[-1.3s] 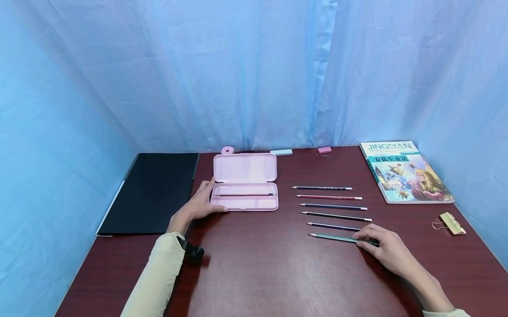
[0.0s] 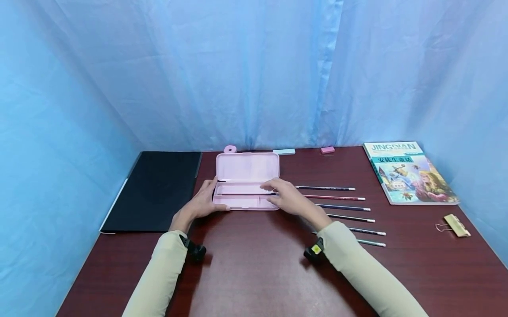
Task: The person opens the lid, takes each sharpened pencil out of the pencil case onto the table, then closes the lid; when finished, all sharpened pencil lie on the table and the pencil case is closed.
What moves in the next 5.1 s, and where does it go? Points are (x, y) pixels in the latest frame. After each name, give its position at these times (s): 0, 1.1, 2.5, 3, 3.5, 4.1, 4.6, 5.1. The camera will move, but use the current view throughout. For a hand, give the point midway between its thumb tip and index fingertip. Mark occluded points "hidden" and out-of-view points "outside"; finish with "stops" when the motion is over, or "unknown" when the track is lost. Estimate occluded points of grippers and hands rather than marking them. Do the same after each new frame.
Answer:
pink and black striped pencil: (247, 195) (249, 191) (356, 233) (353, 252) (353, 250) (368, 253) stops
right hand: (268, 192) (262, 191) (374, 235) (370, 252) (371, 251) (362, 231) (293, 199) (262, 191)

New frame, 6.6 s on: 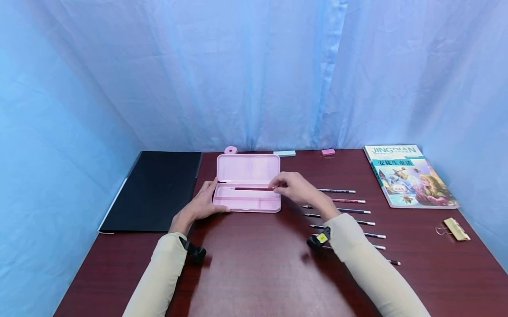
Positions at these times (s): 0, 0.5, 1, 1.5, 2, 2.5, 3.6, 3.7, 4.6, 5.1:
pink pencil case: (248, 183) (248, 183) (248, 183) (248, 183) (248, 183) (248, 183) (246, 190) (246, 192) stops
red pencil: (263, 189) (318, 207) (363, 250) (361, 269) (361, 271) (342, 267) stops
right hand: (276, 188) (333, 211) (377, 253) (373, 269) (371, 267) (342, 215) (280, 169) (279, 174) (280, 192) (279, 192)

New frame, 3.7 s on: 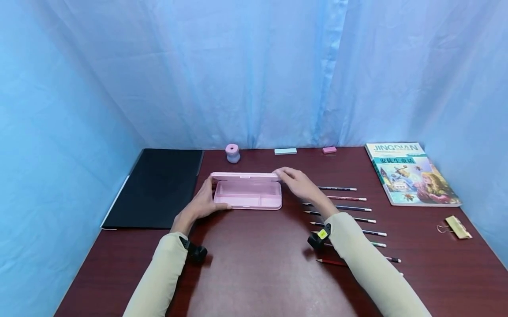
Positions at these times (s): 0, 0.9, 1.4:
right hand: (280, 172) (280, 189) (280, 189)

